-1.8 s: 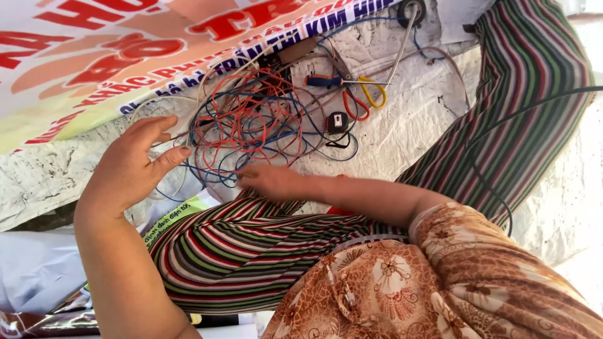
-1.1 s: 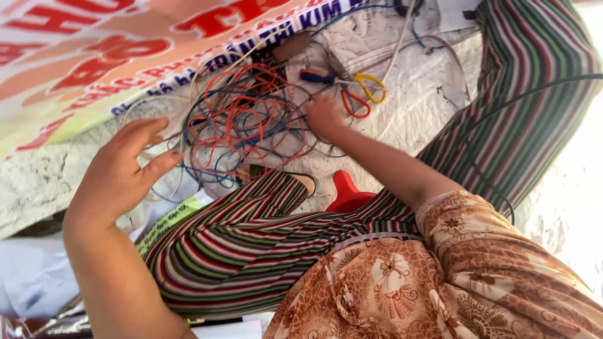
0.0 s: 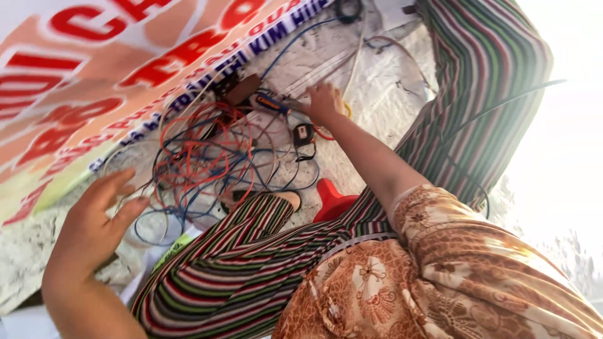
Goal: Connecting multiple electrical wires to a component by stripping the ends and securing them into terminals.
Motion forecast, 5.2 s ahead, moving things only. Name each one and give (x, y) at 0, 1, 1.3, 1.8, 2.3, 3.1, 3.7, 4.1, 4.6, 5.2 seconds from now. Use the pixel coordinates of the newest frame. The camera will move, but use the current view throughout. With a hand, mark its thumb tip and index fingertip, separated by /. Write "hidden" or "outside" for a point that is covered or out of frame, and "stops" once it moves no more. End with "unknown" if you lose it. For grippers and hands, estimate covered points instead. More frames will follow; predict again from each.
white electrical cable: (363, 44) (373, 38) (273, 71) (239, 148) (197, 149) (200, 152) (196, 148) (208, 155) (199, 160) (192, 157)
left hand: (144, 204)/(134, 170) (109, 206)/(106, 188) (117, 209)/(109, 185) (210, 159)/(216, 149) (186, 160)/(196, 154) (193, 161)/(195, 162) (175, 161)/(181, 157) (205, 167)/(200, 164) (159, 158)/(166, 163) (174, 158)/(175, 163)
right hand: (301, 105)/(307, 90) (362, 35)/(376, 33) (266, 75)/(255, 70) (205, 201)/(215, 196) (188, 163)/(185, 138) (186, 154)/(187, 154) (193, 146)/(197, 150) (197, 146)/(187, 129) (192, 168)/(192, 165) (189, 160)/(170, 138)

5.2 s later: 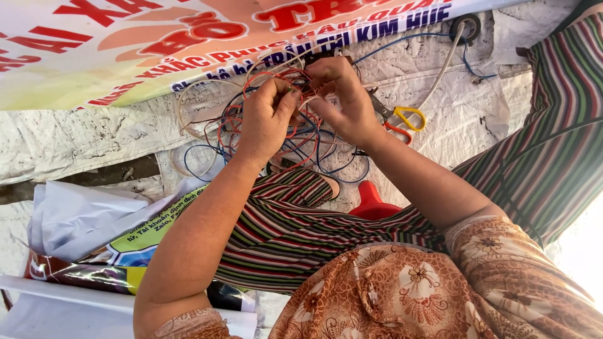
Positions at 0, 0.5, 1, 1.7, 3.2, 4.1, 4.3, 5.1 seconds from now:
white electrical cable: (307, 100) (303, 99) (310, 95) (311, 97) (307, 102) (308, 88) (319, 90) (301, 83)
left hand: (297, 93)/(293, 99) (298, 94)/(296, 108) (304, 96)/(303, 97) (306, 104)/(303, 102) (308, 107)/(305, 113) (308, 111)/(303, 116) (287, 100)/(289, 101) (254, 84)/(260, 84)
right hand: (313, 98)/(312, 71) (304, 99)/(310, 93) (313, 94)/(314, 97) (331, 85)/(317, 85) (308, 107)/(305, 94) (316, 95)/(328, 100) (357, 58)/(357, 62) (394, 135)/(408, 115)

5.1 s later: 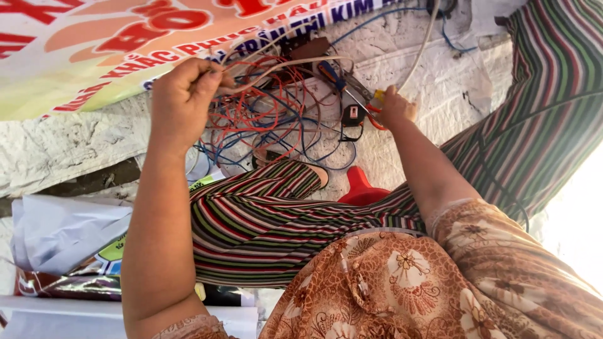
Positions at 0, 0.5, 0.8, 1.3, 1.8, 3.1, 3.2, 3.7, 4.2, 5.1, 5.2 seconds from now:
scissors with red and yellow handles: (372, 99) (347, 110) (242, 127) (292, 110) (265, 93) (263, 120) (263, 119) (274, 92) (272, 85) (277, 82) (278, 82)
white electrical cable: (269, 71) (226, 87) (254, 85) (275, 73) (239, 66) (242, 60) (244, 60) (222, 70) (242, 69) stops
left hand: (218, 75)/(224, 75) (188, 69)/(198, 64) (227, 80)/(236, 78) (299, 114)/(300, 107) (244, 79)/(247, 62) (229, 69)/(230, 81) (229, 68)/(229, 80) (212, 68)/(214, 59) (240, 76)/(241, 62) (239, 77)/(243, 67) (239, 76)/(241, 67)
right hand: (377, 117)/(389, 96) (369, 111)/(372, 98) (303, 114)/(298, 84) (312, 104)/(327, 80) (295, 124)/(317, 69) (279, 131)/(298, 98) (277, 132)/(298, 100) (294, 117)/(307, 83) (302, 106)/(313, 66) stops

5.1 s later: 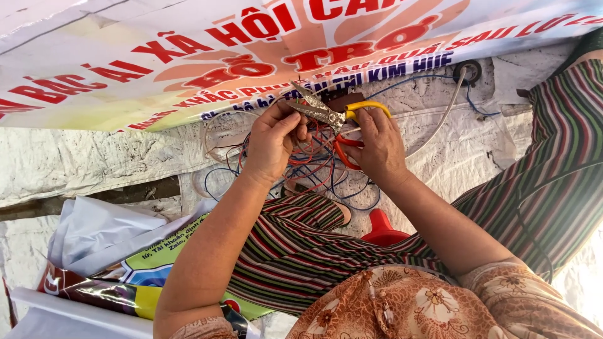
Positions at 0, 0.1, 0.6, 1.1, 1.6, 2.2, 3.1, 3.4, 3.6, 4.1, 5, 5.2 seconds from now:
scissors with red and yellow handles: (339, 121) (339, 121) (340, 122) (341, 124) (352, 114) (362, 119) (417, 134) stops
white electrical cable: (299, 109) (299, 109) (299, 110) (302, 114) (305, 115) (297, 136) (301, 128) (291, 117) (288, 114) hidden hidden hidden
tangle of red and blue wires: (303, 157) (303, 157) (303, 157) (303, 157) (303, 157) (303, 157) (303, 157) (303, 157) (280, 163) (261, 169) (290, 146) (292, 146)
left hand: (297, 116)/(301, 109) (298, 116)/(300, 109) (297, 115)/(299, 112) (297, 116)/(300, 114) (304, 117)/(306, 105) (277, 108)/(285, 102) (272, 109)/(279, 106) (279, 110)/(274, 121) (287, 117)/(282, 112) (307, 138)/(289, 149) (168, 92)/(166, 94) (175, 97)/(185, 105)
right hand: (340, 145)/(355, 111) (340, 146)/(355, 112) (342, 144)/(355, 115) (342, 145)/(354, 123) (343, 143)/(369, 111) (367, 134)/(379, 118) (417, 146)/(431, 147) (356, 150)/(357, 144) (328, 176)/(325, 157) (337, 154)/(335, 150) (395, 97)/(388, 107) (406, 85)/(403, 87)

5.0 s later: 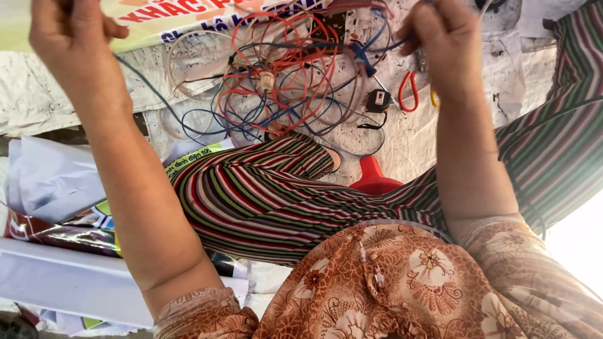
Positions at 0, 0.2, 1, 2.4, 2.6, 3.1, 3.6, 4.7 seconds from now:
tangle of red and blue wires: (281, 75) (284, 74) (288, 73) outside outside hidden hidden hidden
white lamp socket terminal base: (266, 75) (266, 75) hidden (345, 73) (343, 74) (342, 80) (342, 80) (369, 62)
white lamp socket shell: (267, 85) (267, 85) hidden (330, 76) (328, 78) (328, 84) (328, 87) (322, 104)
left hand: outside outside/(121, 8) outside (345, 92)/(330, 61) (344, 97)/(330, 64) (339, 100)/(338, 92) (346, 114)/(326, 57) (323, 86)/(333, 84)
right hand: (417, 13)/(406, 27) outside (342, 83)/(339, 82) (347, 79)/(342, 49) (346, 79)/(341, 52) (349, 93)/(342, 62) (347, 92)/(345, 61) (385, 64)/(366, 47)

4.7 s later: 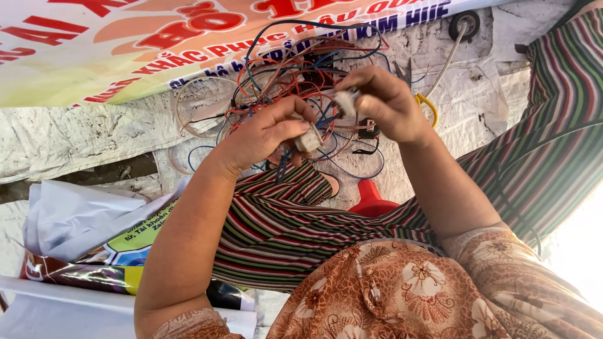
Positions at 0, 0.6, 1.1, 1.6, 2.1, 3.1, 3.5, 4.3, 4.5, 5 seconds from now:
white lamp socket terminal base: (346, 102) (347, 86) (343, 87) (340, 95) (332, 100) (335, 98) (327, 104) (321, 108) (323, 104) (325, 102)
white lamp socket shell: (307, 140) (308, 144) (296, 136) (294, 154) (304, 157) hidden hidden hidden hidden hidden
left hand: (306, 125)/(316, 122) (301, 146)/(313, 130) (309, 136)/(308, 130) (307, 141)/(304, 144) (324, 142)/(315, 139) (314, 124)/(311, 128) (325, 125)/(310, 128) (319, 122)/(307, 126) (320, 120)/(307, 124) (319, 123)/(320, 124)
right hand: (359, 103)/(342, 89) (359, 70)/(339, 84) (355, 70)/(338, 85) (351, 79)/(328, 93) (346, 84)/(321, 96) (349, 86)/(324, 89) (341, 92)/(324, 92) (333, 113)/(318, 94) (326, 121)/(316, 86) (333, 99)/(317, 86)

